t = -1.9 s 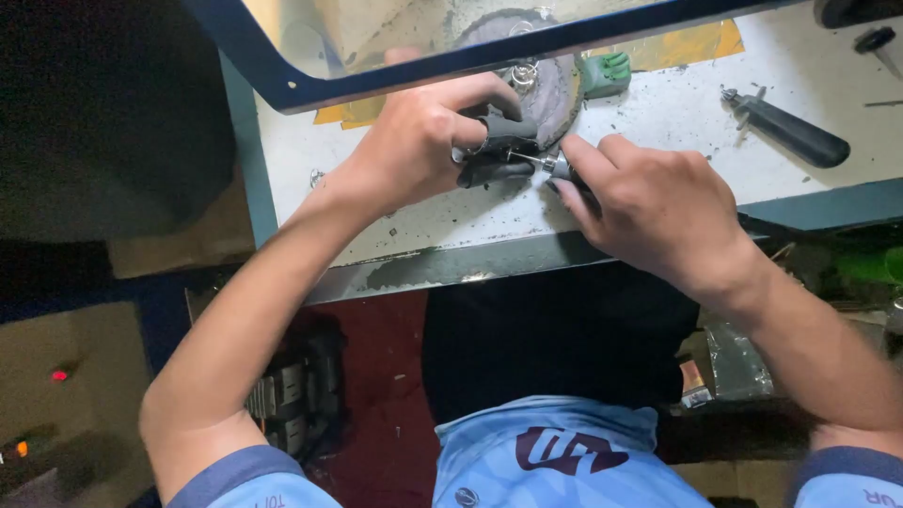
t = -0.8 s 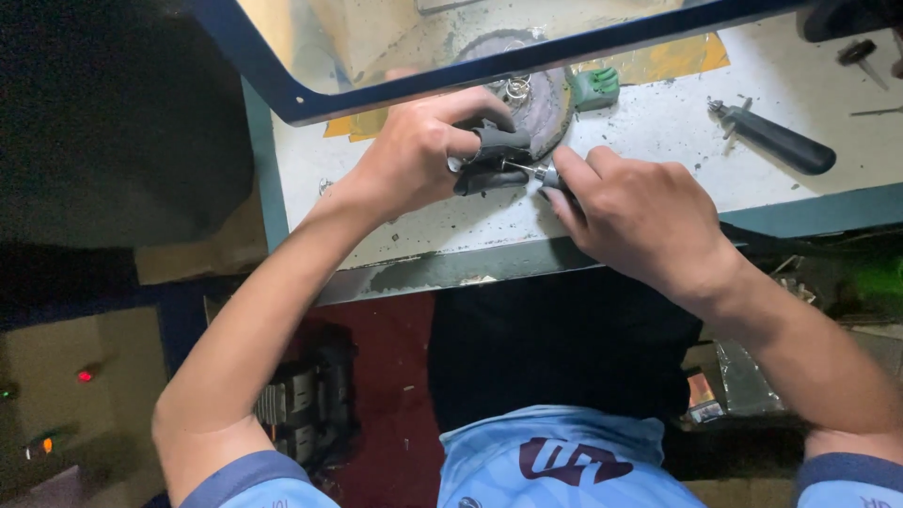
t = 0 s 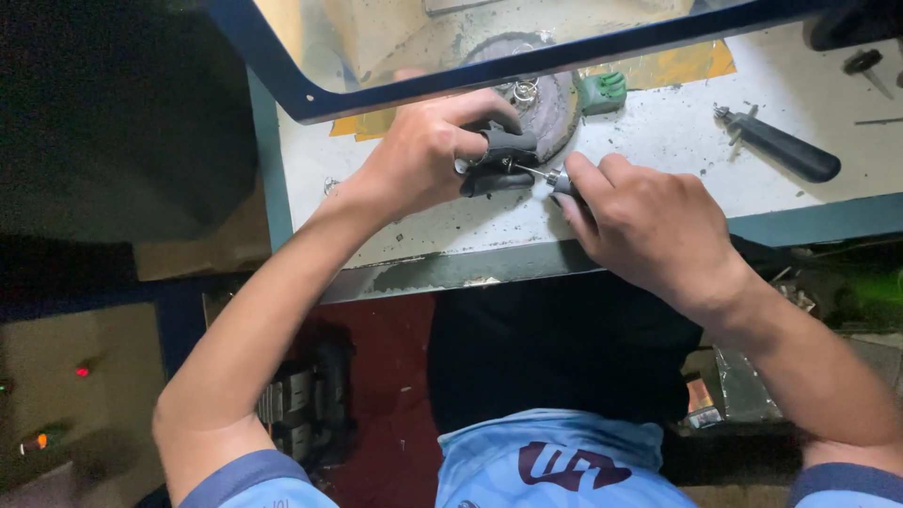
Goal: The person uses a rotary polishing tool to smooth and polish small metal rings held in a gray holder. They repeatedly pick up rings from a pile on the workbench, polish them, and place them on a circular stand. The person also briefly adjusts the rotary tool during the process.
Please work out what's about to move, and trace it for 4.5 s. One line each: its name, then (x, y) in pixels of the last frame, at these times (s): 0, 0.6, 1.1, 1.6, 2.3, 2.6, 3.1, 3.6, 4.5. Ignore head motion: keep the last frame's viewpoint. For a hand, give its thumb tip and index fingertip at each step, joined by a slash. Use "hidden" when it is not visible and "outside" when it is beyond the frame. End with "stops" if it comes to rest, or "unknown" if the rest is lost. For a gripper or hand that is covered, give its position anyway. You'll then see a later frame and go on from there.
rotary polishing handpiece: (563, 182) (566, 177) (568, 181) (639, 181) (635, 176) (632, 177) (628, 178) (657, 204) (640, 224)
left hand: (509, 168)/(488, 164) (508, 166)/(485, 165) (513, 169)/(491, 157) (460, 159)/(454, 193) (273, 199)/(273, 196) (393, 251)/(359, 245) (419, 242)/(382, 223) (482, 259)/(469, 246) (554, 248)/(533, 183)
right hand: (566, 203)/(578, 164) (567, 199)/(574, 152) (568, 202)/(580, 162) (628, 192)/(638, 155) (622, 188)/(632, 152) (620, 189)/(631, 150) (622, 188)/(633, 148) (614, 211)/(648, 190) (593, 248)/(610, 212)

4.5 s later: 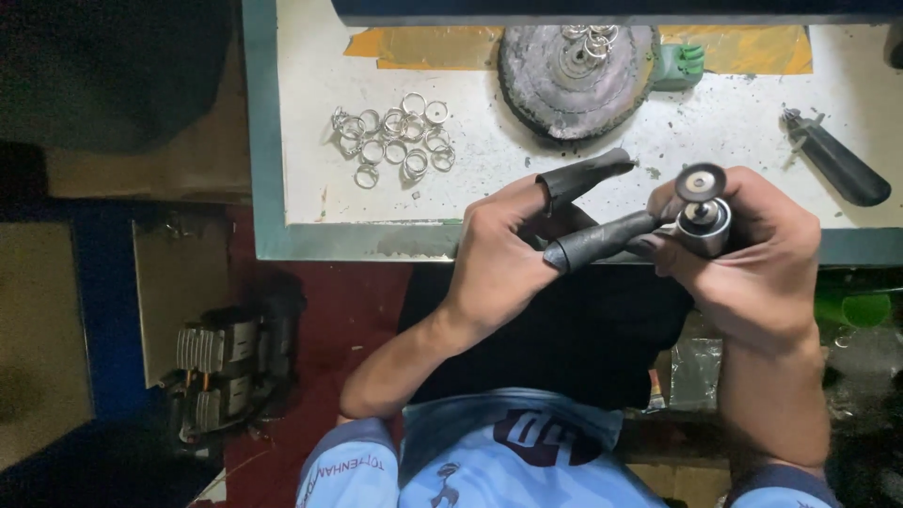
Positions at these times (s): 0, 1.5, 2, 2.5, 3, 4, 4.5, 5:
rotary polishing handpiece: (703, 226) (690, 221) (715, 207) (722, 217) (709, 213) (677, 99) (671, 31) (653, 64)
left hand: (620, 240)/(614, 161) (610, 232)/(599, 144) (568, 265)/(599, 235) (587, 282)/(547, 266) (558, 272)/(577, 251) (543, 262)/(540, 215) (511, 265)/(528, 239) (528, 269)/(532, 244)
right hand: (641, 243)/(670, 207) (621, 235)/(640, 185) (642, 235)/(672, 186) (648, 245)/(674, 212) (631, 240)/(650, 208) (658, 109)/(678, 48) (651, 29)/(672, 14) (640, 30)/(670, 57)

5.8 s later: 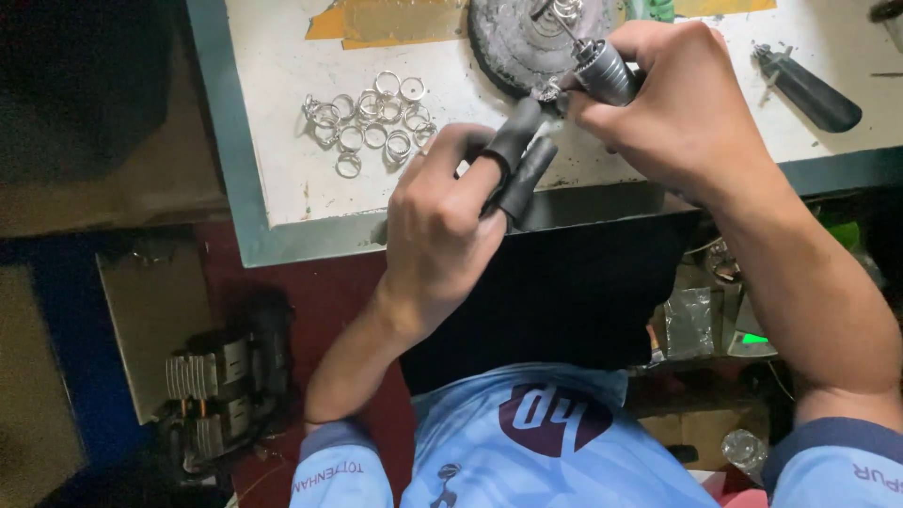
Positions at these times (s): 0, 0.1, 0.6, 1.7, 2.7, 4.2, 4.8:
rotary polishing handpiece: (604, 72) (606, 73) (601, 81) (699, 70) (689, 88) (593, 127) (597, 130)
small silver ring: (549, 93) (553, 91) hidden (547, 99) (540, 104) stops
left hand: (493, 186)/(495, 157) (485, 176)/(496, 140) (529, 103)/(525, 96) (519, 122)/(515, 117) (512, 127)/(496, 120) (506, 102)/(495, 104) (503, 102)/(498, 104)
right hand: (583, 101)/(589, 106) (585, 100)/(601, 115) (573, 114)/(603, 122) (694, 74)/(710, 58) (679, 75)/(707, 89) (590, 141)/(610, 101) (594, 145)/(612, 106)

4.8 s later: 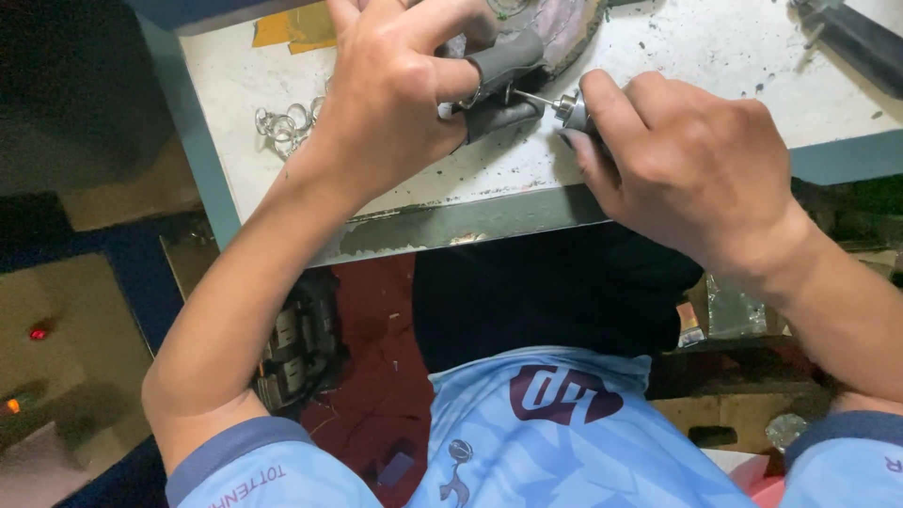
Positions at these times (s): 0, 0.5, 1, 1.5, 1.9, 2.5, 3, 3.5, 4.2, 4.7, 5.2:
rotary polishing handpiece: (580, 113) (580, 118) (577, 114) (568, 114) (573, 111) (594, 99) (584, 99) stops
left hand: (467, 89)/(454, 96) (472, 85)/(454, 97) (473, 86)/(454, 100) (492, 91)/(458, 103) (477, 103)/(463, 102) (486, 103)/(463, 98) (500, 104)/(466, 95) (473, 87)/(443, 99) (476, 94)/(457, 98) (503, 104)/(467, 99) (499, 103)/(467, 101)
right hand: (578, 131)/(596, 83) (579, 134)/(597, 86) (574, 132)/(591, 80) (567, 131)/(586, 81) (575, 133)/(588, 76) (597, 123)/(616, 83) (589, 120)/(607, 80) (593, 119)/(604, 73) (587, 120)/(604, 72) (591, 120)/(601, 65) (590, 123)/(616, 86)

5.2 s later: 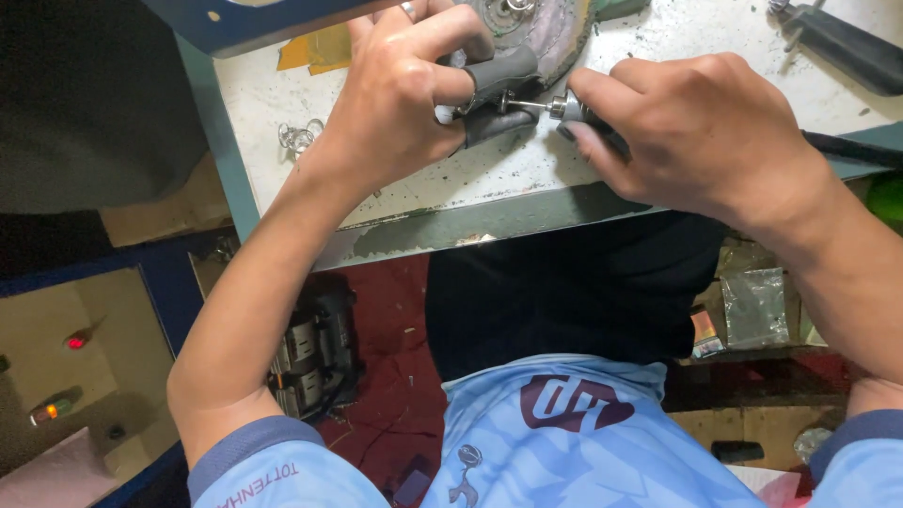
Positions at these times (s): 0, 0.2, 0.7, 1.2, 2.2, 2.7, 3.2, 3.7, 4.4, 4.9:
rotary polishing handpiece: (574, 107) (571, 110) (574, 114) (567, 113) (578, 130) (563, 119) (574, 107) stops
left hand: (496, 114)/(466, 112) (505, 116)/(467, 115) (493, 113)/(452, 112) (503, 104)/(452, 112) (449, 120)/(438, 115) (457, 128)/(434, 118) (476, 129)/(448, 114) (465, 121)/(439, 112) (470, 118)/(440, 113) (456, 120)/(434, 111)
right hand: (583, 130)/(606, 95) (576, 130)/(605, 98) (580, 131)/(593, 87) (576, 128)/(588, 88) (572, 142)/(601, 107) (560, 141)/(584, 107) (582, 133)/(590, 86) (588, 131)/(585, 77) stops

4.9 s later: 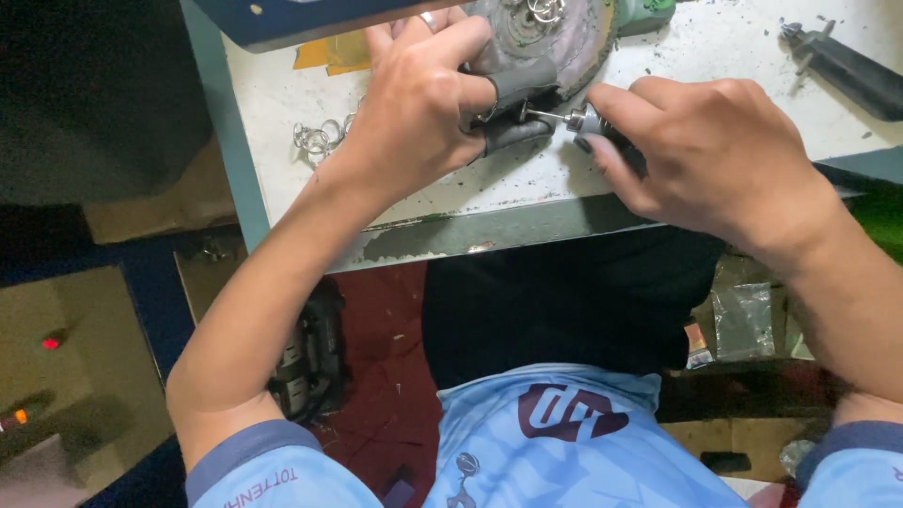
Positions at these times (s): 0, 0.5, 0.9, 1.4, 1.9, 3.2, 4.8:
rotary polishing handpiece: (593, 123) (594, 126) (636, 122) (682, 115) (686, 110) (687, 113) (688, 121)
left hand: (474, 130)/(455, 120) (482, 131)/(456, 121) (456, 117)/(453, 123) (410, 146)/(418, 156) (354, 175)/(315, 170) (412, 228)/(392, 236) (468, 247)/(407, 161)
right hand: (599, 144)/(603, 94) (597, 145)/(609, 101) (633, 142)/(647, 100) (674, 130)/(683, 86) (679, 123)/(684, 80) (679, 127)/(684, 82) (682, 148)/(680, 83)

